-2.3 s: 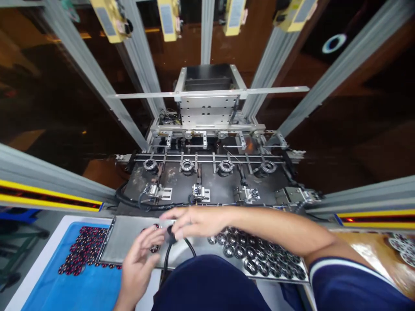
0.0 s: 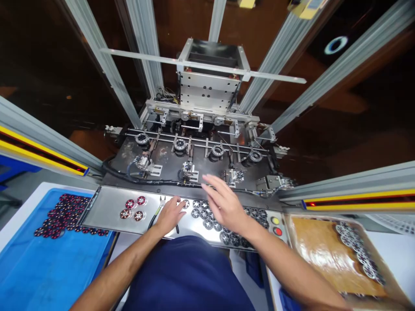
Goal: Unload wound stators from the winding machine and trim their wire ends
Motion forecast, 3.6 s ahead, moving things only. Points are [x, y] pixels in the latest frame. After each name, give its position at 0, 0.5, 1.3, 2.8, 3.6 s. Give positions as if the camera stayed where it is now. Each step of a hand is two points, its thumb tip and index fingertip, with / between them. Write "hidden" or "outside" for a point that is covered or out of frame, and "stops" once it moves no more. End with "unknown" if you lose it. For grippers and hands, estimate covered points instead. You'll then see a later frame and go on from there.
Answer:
dark round stator core: [185, 204] [189, 231] [197, 222] [220, 149] [225, 149]
dark round stator core: [195, 213] hidden hidden [176, 199] [187, 228]
left hand: [184, 210]/[187, 207] [185, 238]/[182, 228] [186, 230]/[189, 213] [172, 204]/[173, 197] [181, 233]/[179, 215]
right hand: [211, 200]/[199, 187] [192, 234]/[182, 222] [205, 225]/[201, 233] [230, 156]/[216, 151] [193, 234]/[186, 217]

